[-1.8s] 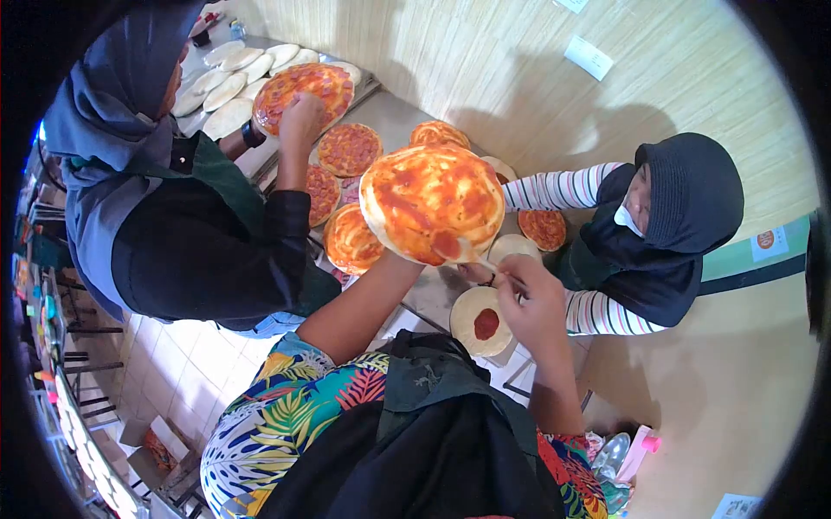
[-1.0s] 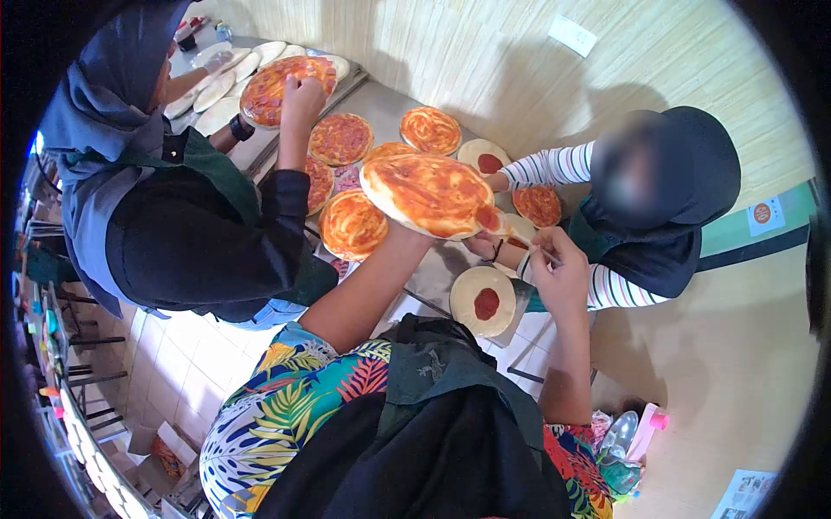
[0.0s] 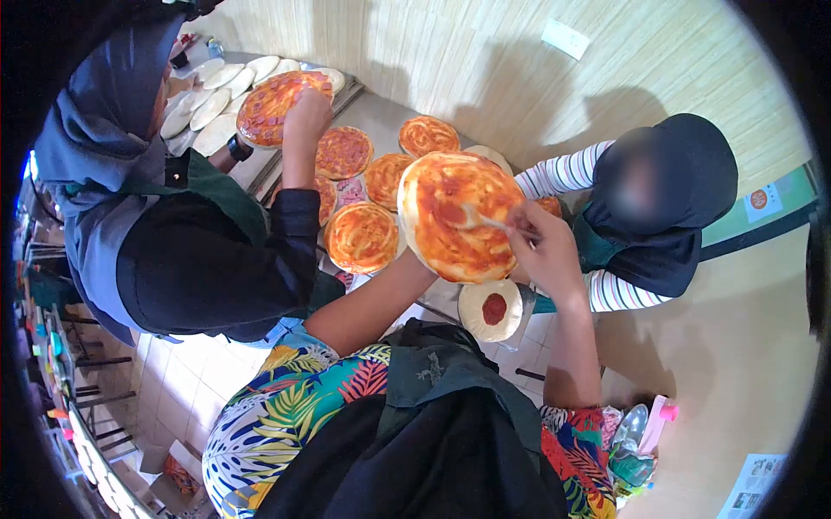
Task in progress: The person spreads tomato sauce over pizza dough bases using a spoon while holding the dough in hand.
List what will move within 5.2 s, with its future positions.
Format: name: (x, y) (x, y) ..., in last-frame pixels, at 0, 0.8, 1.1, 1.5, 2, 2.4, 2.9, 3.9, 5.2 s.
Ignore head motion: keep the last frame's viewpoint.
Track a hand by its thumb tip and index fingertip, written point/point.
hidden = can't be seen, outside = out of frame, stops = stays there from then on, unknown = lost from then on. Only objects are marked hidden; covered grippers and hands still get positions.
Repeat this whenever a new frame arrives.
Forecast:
sauce spoon: (482, 219) (469, 235) (470, 204) (488, 193) (491, 187) (516, 189) (500, 179) (489, 187) (473, 191)
left hand: (442, 184)/(478, 179) (460, 189)/(475, 195) (454, 183)/(483, 184) (463, 184)/(488, 187) (463, 185)/(497, 185) (466, 188)/(499, 190) (455, 187)/(495, 184) (455, 193)/(490, 192) (462, 179)/(486, 174)
right hand: (512, 230)/(514, 222) (503, 241)/(502, 231) (502, 213)/(503, 208) (516, 204)/(516, 199) (523, 208)/(521, 197) (532, 208)/(533, 200) (521, 196)/(522, 190) (511, 204)/(512, 194) (514, 216)/(502, 198)

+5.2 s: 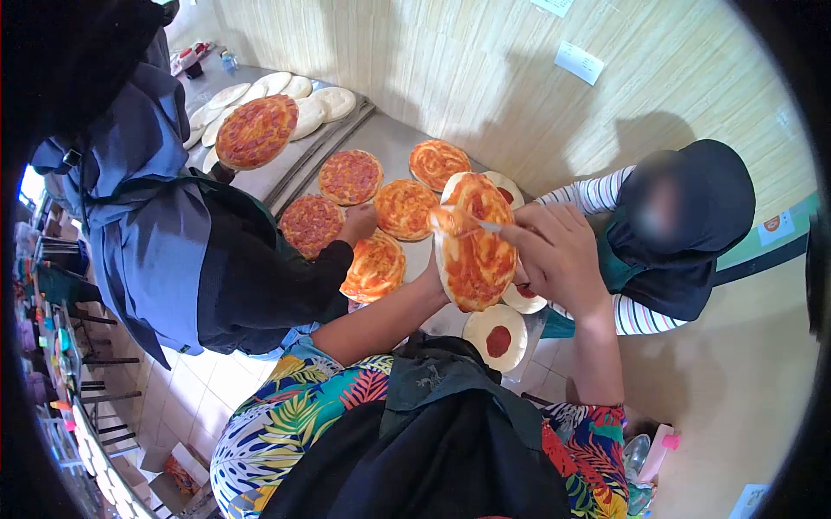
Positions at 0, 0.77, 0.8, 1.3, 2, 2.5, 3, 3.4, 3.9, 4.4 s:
sauce spoon: (479, 224) (493, 255) (496, 249) (511, 217) (523, 265) (551, 242) (572, 265) (581, 219) (563, 224) (519, 282)
left hand: (469, 209)/(495, 204) (466, 204)/(501, 198) (470, 203)/(505, 198) (476, 206)/(511, 209) unknown
right hand: (521, 251)/(509, 233) (528, 252)/(519, 243) (529, 254)/(520, 245) (532, 236)/(530, 230) (551, 272)/(550, 261) (570, 260)/(570, 249) (601, 280)/(600, 273) (614, 236)/(610, 226) (595, 244)/(593, 231) (549, 294)/(548, 282)

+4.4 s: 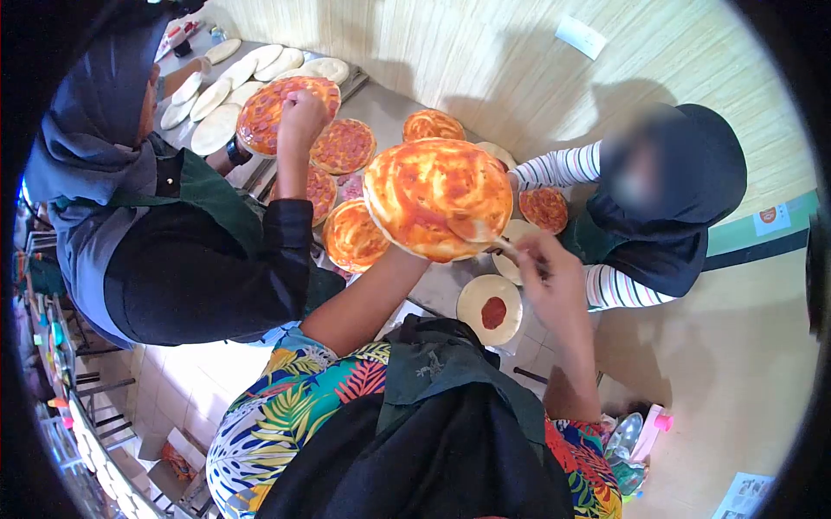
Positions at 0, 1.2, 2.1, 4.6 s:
pizza base fully covered in sauce: (438, 200) (456, 213) (460, 207) hidden
sauce spoon: (493, 241) (450, 176) (499, 175) (535, 227)
right hand: (525, 255)/(524, 243) (478, 188)/(477, 184) (520, 188)/(522, 184) (568, 240)/(568, 231)

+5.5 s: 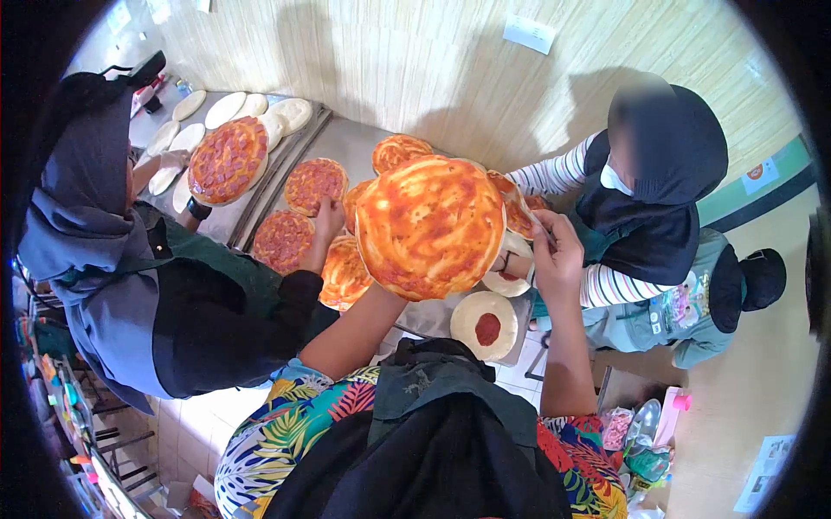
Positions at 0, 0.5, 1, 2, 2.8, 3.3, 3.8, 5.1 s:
pizza base fully covered in sauce: (430, 227) (421, 214) (424, 219) (424, 218) (409, 221) (409, 251) (410, 275) (424, 294)
sauce spoon: (522, 208) (524, 213) (503, 213) (476, 280) (480, 266) (484, 254) (439, 272) (438, 303)
left hand: (412, 207)/(449, 198) (408, 192)/(447, 180) (406, 192)/(446, 180) (397, 193)/(431, 182) (381, 196)/(417, 181) unknown
right hand: (537, 227)/(535, 217) (541, 243)/(539, 230) (526, 236)/(521, 222) (500, 292)/(490, 290) (506, 273)/(500, 262) (500, 271)/(498, 259) (470, 293)/(467, 281) (448, 317)/(446, 306)

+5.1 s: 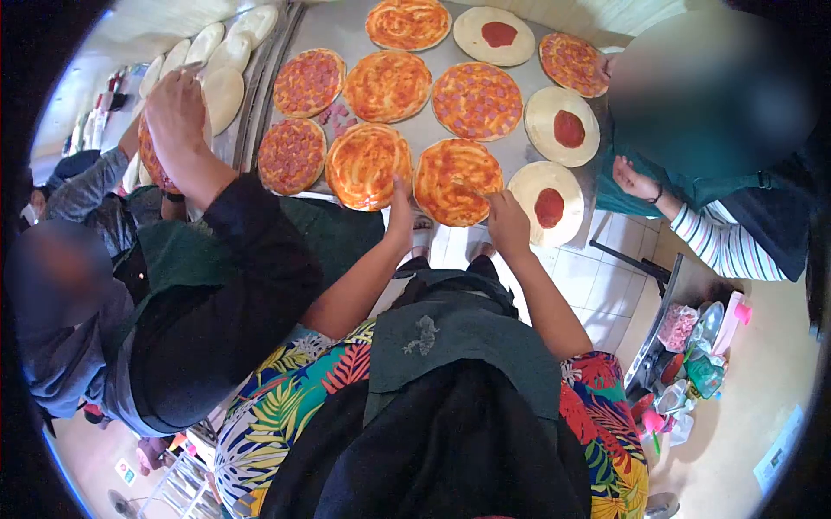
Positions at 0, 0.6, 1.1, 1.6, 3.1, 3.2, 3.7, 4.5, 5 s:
pizza base fully covered in sauce: (458, 182) (467, 312) stops
pizza base with sauce dollop: (545, 204) (545, 204) (544, 202) (540, 205) (440, 218) (433, 234) (398, 212) (398, 217) (386, 204)
sauce spoon: (478, 192) (562, 202) (602, 220) (591, 234) (457, 223) (427, 266) (392, 243) (384, 197) (436, 184)
left hand: (392, 174)/(425, 172) (501, 206)/(506, 236) (508, 189)/(532, 191) (526, 176)/(549, 179) (398, 204)/(447, 188) (380, 225)/(426, 202) (348, 205)/(381, 181) (354, 221)/(388, 194) (344, 207)/(376, 177)
right hand: (492, 209)/(488, 195) (566, 227)/(564, 217) (604, 243)/(604, 234) (602, 252)/(600, 241) (498, 251)/(497, 241) (468, 277)/(467, 266) (425, 244)/(418, 234) (423, 212)/(418, 203) (477, 197)/(472, 190)

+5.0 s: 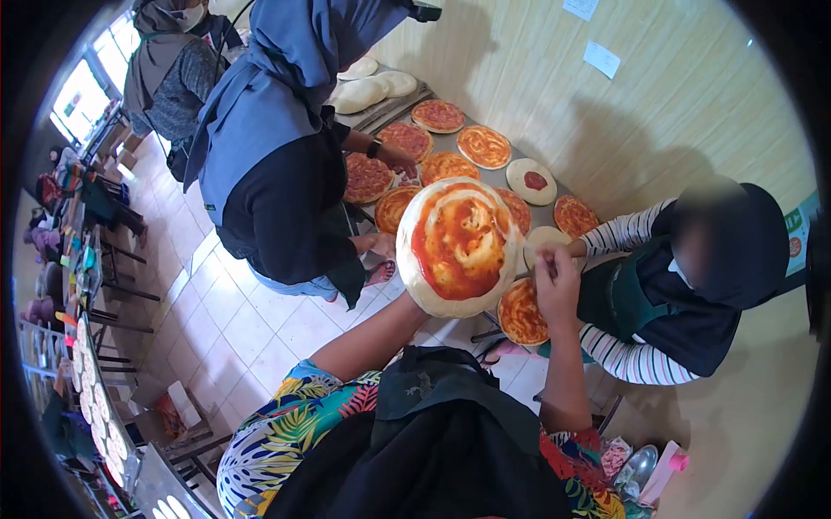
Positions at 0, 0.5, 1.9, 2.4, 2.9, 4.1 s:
pizza base with sauce dollop: (458, 247) (451, 239) hidden (489, 245) hidden hidden
sauce spoon: (519, 239) (517, 268) (486, 232) (528, 280) (558, 287) (573, 259)
right hand: (540, 256)/(539, 251) (542, 278)/(540, 271) (517, 244)/(517, 239) (548, 295)/(549, 288) (569, 302)/(570, 294) (595, 275)/(594, 266)

